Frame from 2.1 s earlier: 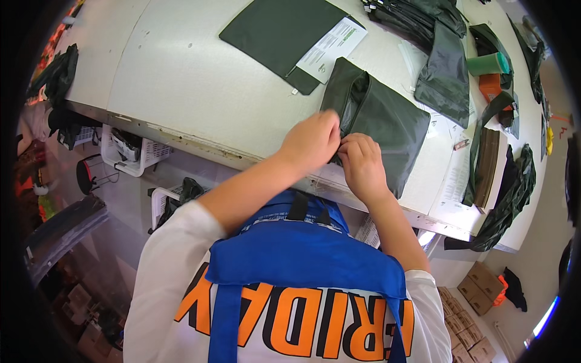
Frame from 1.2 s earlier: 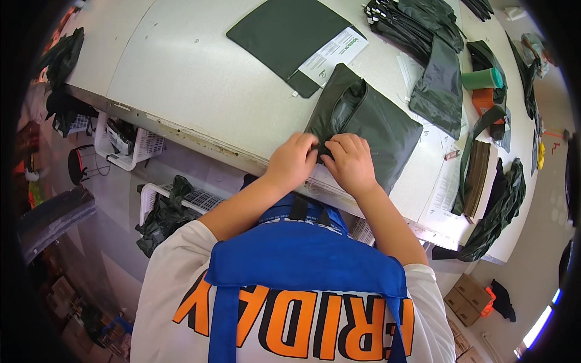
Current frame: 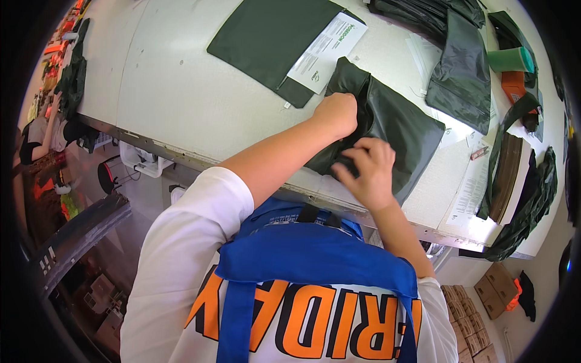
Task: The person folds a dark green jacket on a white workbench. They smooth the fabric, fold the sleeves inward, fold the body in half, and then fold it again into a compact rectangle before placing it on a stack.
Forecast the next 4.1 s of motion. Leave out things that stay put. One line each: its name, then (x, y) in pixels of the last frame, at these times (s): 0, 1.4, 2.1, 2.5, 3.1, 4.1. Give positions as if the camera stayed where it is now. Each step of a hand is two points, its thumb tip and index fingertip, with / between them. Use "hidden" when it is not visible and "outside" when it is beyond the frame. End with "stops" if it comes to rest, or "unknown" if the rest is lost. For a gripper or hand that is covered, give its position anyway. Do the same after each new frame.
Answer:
dark green zippered pouch with printed front: (379, 129) (375, 130) (417, 290) (430, 282) hidden hidden
left hand: (346, 113)/(342, 110) (335, 164)/(329, 125) (375, 323)/(407, 312) (383, 262)/(394, 255) (277, 217)/(278, 204) (242, 249)/(239, 241)
right hand: (342, 167)/(349, 155) (380, 76)/(388, 72) (411, 320)/(424, 311) (429, 301)/(431, 298) (355, 230)/(351, 226) (231, 220)/(227, 207)

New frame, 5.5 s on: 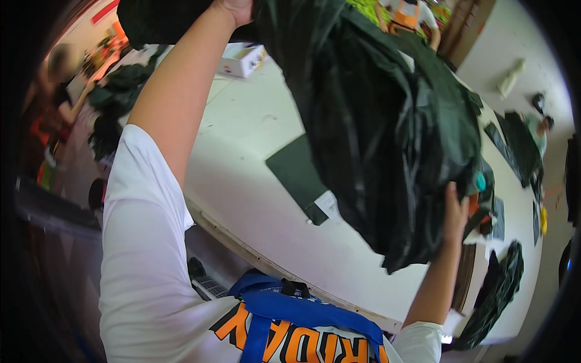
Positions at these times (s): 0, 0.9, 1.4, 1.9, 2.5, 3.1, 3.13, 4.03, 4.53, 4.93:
dark green rain jacket: (381, 118) (309, 158) (295, 175) (282, 156) (294, 172) (280, 187) (283, 189) (285, 195) (300, 200) (307, 200)
left hand: outside (259, 148)/(253, 115) (272, 243)/(278, 227) (302, 169)/(297, 146) (254, 239)/(268, 246) (276, 252)/(291, 252) (277, 255)/(292, 254) (276, 247)/(283, 240) (240, 276)/(236, 257) (242, 262)/(246, 249)
right hand: (445, 185)/(448, 179) (375, 171)/(385, 157) (321, 178)/(329, 162) (265, 254)/(258, 245) (291, 229)/(293, 211) (309, 270)/(311, 253) (309, 269)/(311, 255) (318, 250)/(331, 241) (349, 295)/(347, 290) (354, 270)/(361, 268)

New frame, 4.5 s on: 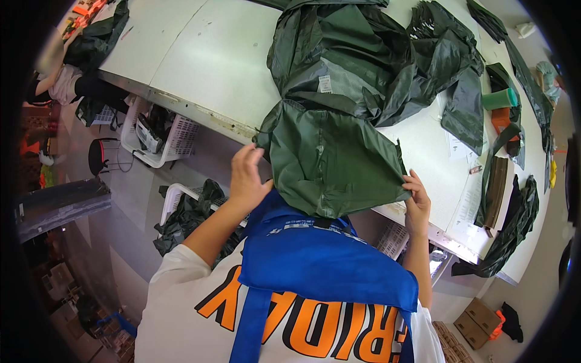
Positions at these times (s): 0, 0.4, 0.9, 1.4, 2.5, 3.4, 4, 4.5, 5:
dark green rain jacket: (343, 77) (350, 79) (350, 79) (353, 84) (358, 73) (353, 69) (350, 71) (346, 66) (352, 68)
left hand: (273, 183)/(267, 158) (273, 166)/(278, 146) (251, 150)/(249, 150) (265, 152)/(263, 146) (342, 143)/(352, 124) (338, 167)/(350, 147) (335, 181)/(344, 162) (322, 174)/(331, 163) (323, 171)/(329, 164)
right hand: (404, 194)/(404, 187) (406, 164)/(413, 162) (340, 221)/(339, 216) (317, 186)/(322, 159) (400, 155)/(414, 152) (365, 194)/(352, 172) (351, 154)/(360, 155) (344, 133)/(351, 124) (393, 118)/(397, 118)

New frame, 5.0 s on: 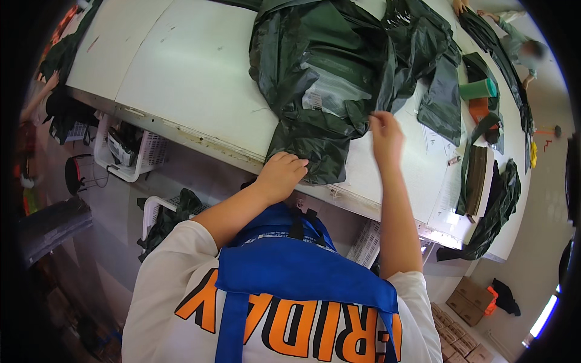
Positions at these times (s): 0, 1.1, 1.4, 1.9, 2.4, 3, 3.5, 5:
left hand: (299, 178)/(305, 170) (297, 178)/(303, 169) (296, 178)/(304, 169) (303, 168)/(306, 161) (307, 169)/(313, 156) (315, 156)/(318, 149) (318, 153)/(319, 145) (307, 135)/(304, 127)
right hand: (369, 119)/(373, 119) (389, 122)/(391, 122) (349, 115)/(364, 112) (366, 174)/(380, 168) (318, 166)/(318, 158) (338, 136)/(346, 128) (337, 148)/(347, 137) (336, 151)/(344, 150)

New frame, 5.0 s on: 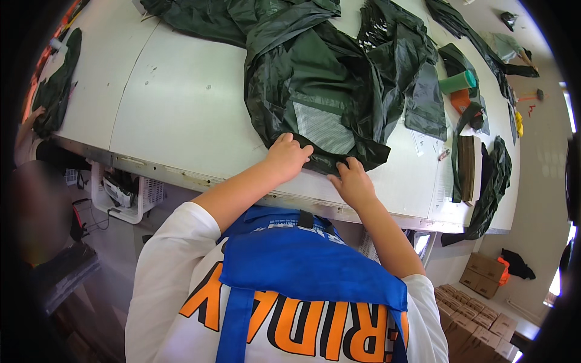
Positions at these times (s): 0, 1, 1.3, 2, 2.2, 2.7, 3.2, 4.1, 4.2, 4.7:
dark green rain jacket: (316, 86) (314, 94) (312, 97) (327, 105) (329, 104) (339, 99) (346, 105) (339, 99) stops
left hand: (306, 161)/(302, 154) (338, 174)/(338, 171) (347, 187)/(338, 183) (297, 145)/(294, 146) (306, 141)/(303, 142) (330, 133)/(329, 130) (342, 111)/(336, 104) (355, 148)/(355, 139) (357, 150)/(358, 140) (355, 158)/(363, 152)
right hand: (335, 172)/(342, 170) (358, 178)/(357, 171) (353, 186)/(350, 181) (374, 182)/(380, 182) (379, 180)/(386, 177) (347, 154)/(356, 152) (373, 147)/(376, 146) (366, 161)/(371, 157) (366, 162)/(372, 156) (362, 158)/(365, 148)

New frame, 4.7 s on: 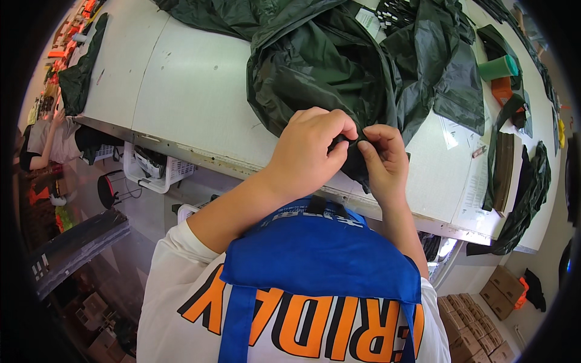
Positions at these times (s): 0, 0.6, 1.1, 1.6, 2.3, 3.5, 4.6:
dark green rain jacket: (325, 77) (325, 77) (334, 78) (346, 87) (322, 89) (324, 87) (328, 83)
small thread snips: (479, 152) (479, 152) (479, 152) (479, 148) (359, 137) (438, 146) (436, 153)
left hand: (343, 144)/(352, 138) (348, 140)/(349, 131) (346, 134)/(345, 131) (335, 137)/(334, 135) (335, 133)/(334, 132) (342, 145)/(339, 133) (279, 117)/(278, 115)
right hand: (361, 144)/(365, 132) (365, 147)/(363, 143) (366, 147)/(364, 139) (476, 145)/(483, 152) (374, 155)/(372, 132) (437, 149)/(446, 142) (304, 187)/(324, 146)

